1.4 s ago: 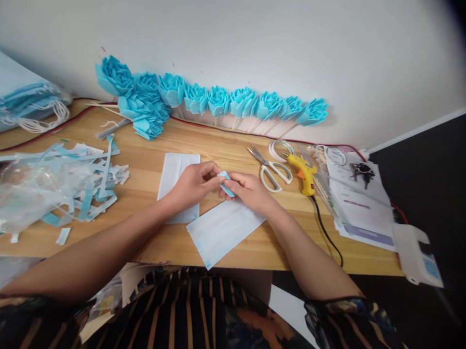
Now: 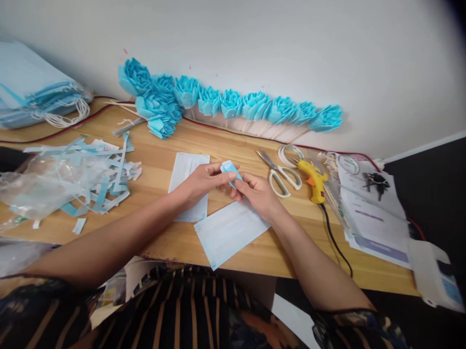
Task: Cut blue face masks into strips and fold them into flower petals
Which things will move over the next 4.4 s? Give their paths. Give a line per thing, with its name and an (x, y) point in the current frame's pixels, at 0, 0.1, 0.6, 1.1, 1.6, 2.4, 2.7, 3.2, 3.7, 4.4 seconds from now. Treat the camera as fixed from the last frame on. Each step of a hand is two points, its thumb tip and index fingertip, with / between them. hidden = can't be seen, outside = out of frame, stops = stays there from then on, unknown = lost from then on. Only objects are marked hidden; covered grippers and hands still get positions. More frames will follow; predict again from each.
small folded blue mask piece: (231, 174) (229, 173) (226, 177) (224, 172) (231, 183) (223, 175) (227, 177) (232, 172) (233, 173) (237, 169)
left hand: (240, 175)/(240, 176) (242, 176)/(241, 176) (238, 170)/(244, 185) (230, 162)/(237, 169) (241, 177)/(249, 176) (228, 158)/(235, 169) (232, 164)/(238, 178) (224, 154)/(242, 172) (225, 155)/(240, 172) (229, 158)/(241, 174)
right hand: (231, 179)/(233, 191) (229, 181)/(230, 190) (224, 187)/(227, 201) (238, 175)/(232, 176) (229, 182)/(228, 194) (236, 176)/(230, 174) (227, 186)/(228, 168) (239, 174)/(236, 161) (242, 172)/(239, 161) (236, 180)/(239, 156)

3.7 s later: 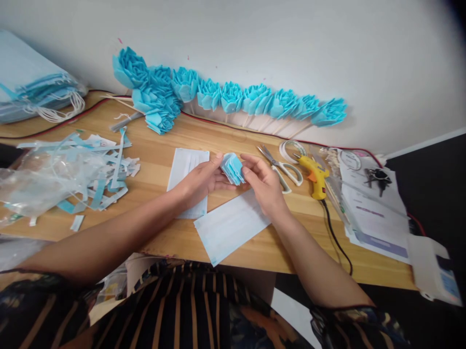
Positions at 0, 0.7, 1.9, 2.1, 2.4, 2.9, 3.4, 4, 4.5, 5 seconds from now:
left hand: (225, 150)/(240, 168) (230, 153)/(241, 170) (237, 168)/(232, 164) (234, 168)/(229, 168) (230, 163)/(226, 163) (227, 154)/(229, 157) (233, 169)/(230, 156) (227, 162)/(229, 161) (232, 167)/(233, 161) (235, 173)/(234, 169)
right hand: (243, 168)/(239, 156) (236, 176)/(240, 151) (241, 173)/(239, 154) (241, 172)/(240, 153) (236, 173)/(239, 158) (241, 176)/(231, 172) (234, 174)/(237, 167) (240, 175)/(237, 170) (242, 169)/(232, 164) (231, 179)/(228, 178)

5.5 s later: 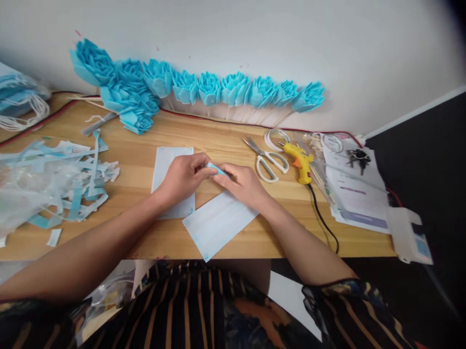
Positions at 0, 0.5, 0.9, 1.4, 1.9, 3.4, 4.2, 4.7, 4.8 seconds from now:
small folded blue mask piece: (216, 170) (235, 164) (222, 149) (214, 144) (207, 147) (200, 136) (212, 144) (214, 164) (215, 166)
left hand: (216, 168)/(209, 175) (220, 166)/(207, 179) (216, 160)/(203, 177) (222, 163)/(216, 170) (212, 154)/(203, 168) (215, 161)/(211, 166) (215, 161)/(210, 165) (201, 153)/(202, 150) (199, 154)/(205, 151)
right hand: (212, 176)/(214, 181) (214, 174)/(222, 188) (220, 173)/(227, 188) (219, 174)/(226, 186) (215, 178)/(213, 161) (231, 159)/(229, 151) (233, 157)/(232, 161) (228, 160)/(228, 165) (228, 161)/(226, 165)

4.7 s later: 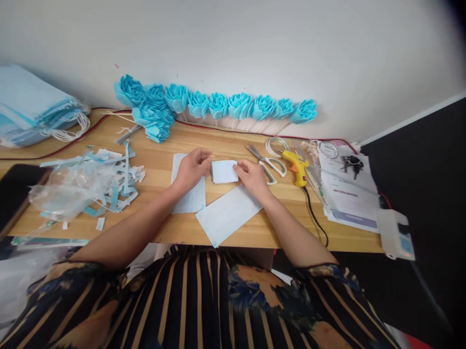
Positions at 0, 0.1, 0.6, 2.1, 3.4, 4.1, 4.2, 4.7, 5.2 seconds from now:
flat pale blue face mask: (228, 214) (228, 214) (228, 214) (225, 167) (195, 154) (217, 169) (214, 172) (213, 155) (194, 142)
white-handled scissors: (265, 162) (265, 162) (265, 162) hidden (261, 161) (253, 140) (244, 143) (263, 142) (249, 150)
left hand: (211, 160)/(212, 157) (210, 161)/(214, 158) (218, 173)/(225, 176) (228, 164)/(227, 163) (203, 146)/(202, 144) (217, 163)/(208, 172) (217, 164)/(211, 173) (217, 165)/(229, 164) (204, 150)/(210, 144)
right hand: (234, 166)/(233, 169) (233, 166)/(232, 169) (245, 178)/(246, 180) (238, 162)/(237, 166) (264, 171)/(265, 161) (241, 146)/(238, 133) (227, 157)/(232, 139) (249, 139)/(255, 132) (234, 151)/(238, 142)

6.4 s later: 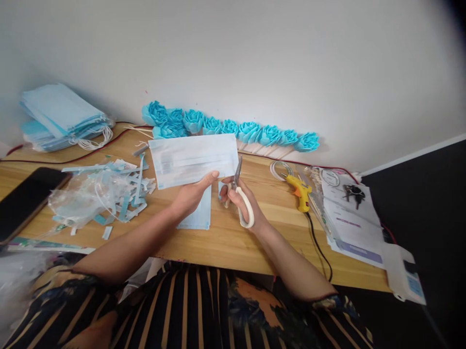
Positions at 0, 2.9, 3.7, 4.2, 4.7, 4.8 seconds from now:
right hand: (229, 190)/(224, 183) (231, 191)/(222, 186) (233, 188)/(229, 193) (232, 188)/(231, 196) stops

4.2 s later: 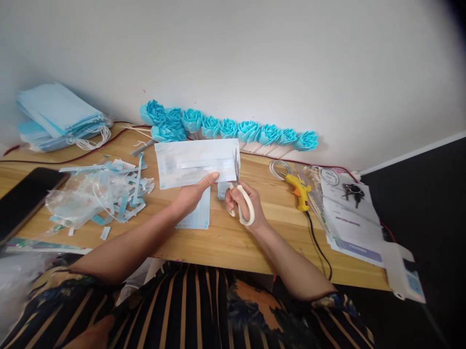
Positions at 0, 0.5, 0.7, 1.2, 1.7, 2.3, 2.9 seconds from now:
left hand: (218, 171)/(215, 168) (218, 171)/(216, 166) (218, 170)/(215, 167) (218, 171)/(216, 172) (222, 177)/(224, 177) stops

